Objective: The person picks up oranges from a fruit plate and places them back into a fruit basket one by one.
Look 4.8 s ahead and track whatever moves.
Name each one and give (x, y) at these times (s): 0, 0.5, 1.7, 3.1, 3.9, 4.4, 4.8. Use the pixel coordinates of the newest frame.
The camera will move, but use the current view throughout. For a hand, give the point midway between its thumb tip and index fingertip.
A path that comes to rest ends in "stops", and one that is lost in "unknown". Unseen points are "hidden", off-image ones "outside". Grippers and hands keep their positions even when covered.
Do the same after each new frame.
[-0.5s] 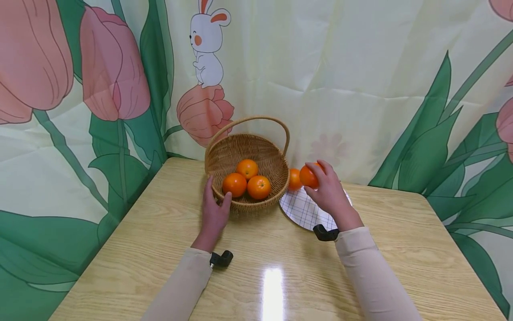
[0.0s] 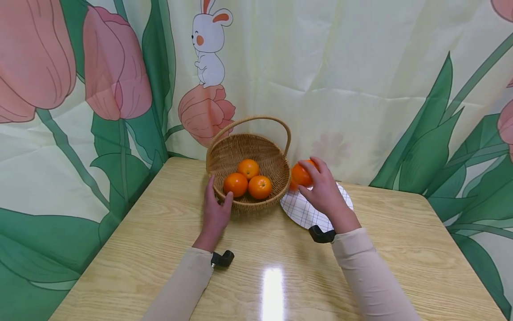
orange: (304, 174) (294, 173) (268, 180) (246, 193) stops
right hand: (302, 175) (291, 176) (264, 182) (254, 189) (264, 187) (278, 178) (289, 174)

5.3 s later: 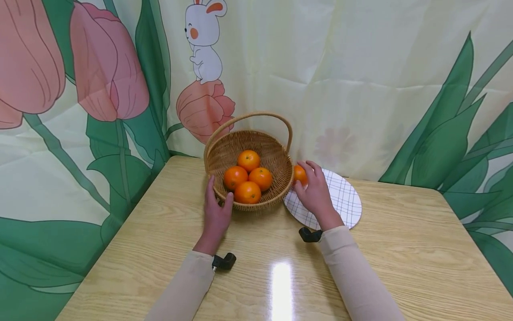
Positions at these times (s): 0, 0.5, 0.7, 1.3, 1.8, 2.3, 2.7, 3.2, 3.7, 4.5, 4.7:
right hand: (301, 171) (300, 172) (300, 173) (297, 176) (300, 178) (305, 181) (307, 181) (309, 181) (309, 177) (297, 173) (291, 173)

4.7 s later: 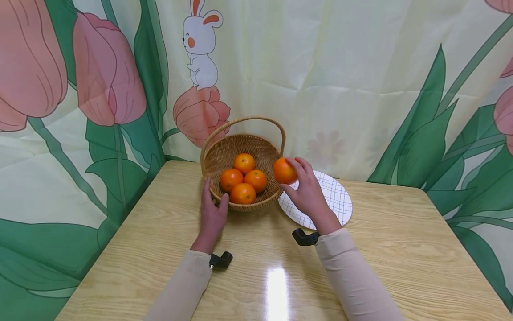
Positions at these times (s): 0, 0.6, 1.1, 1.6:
orange: (285, 171) (273, 174) (267, 177) (266, 186)
right hand: (286, 173) (273, 175) (267, 178) (269, 182)

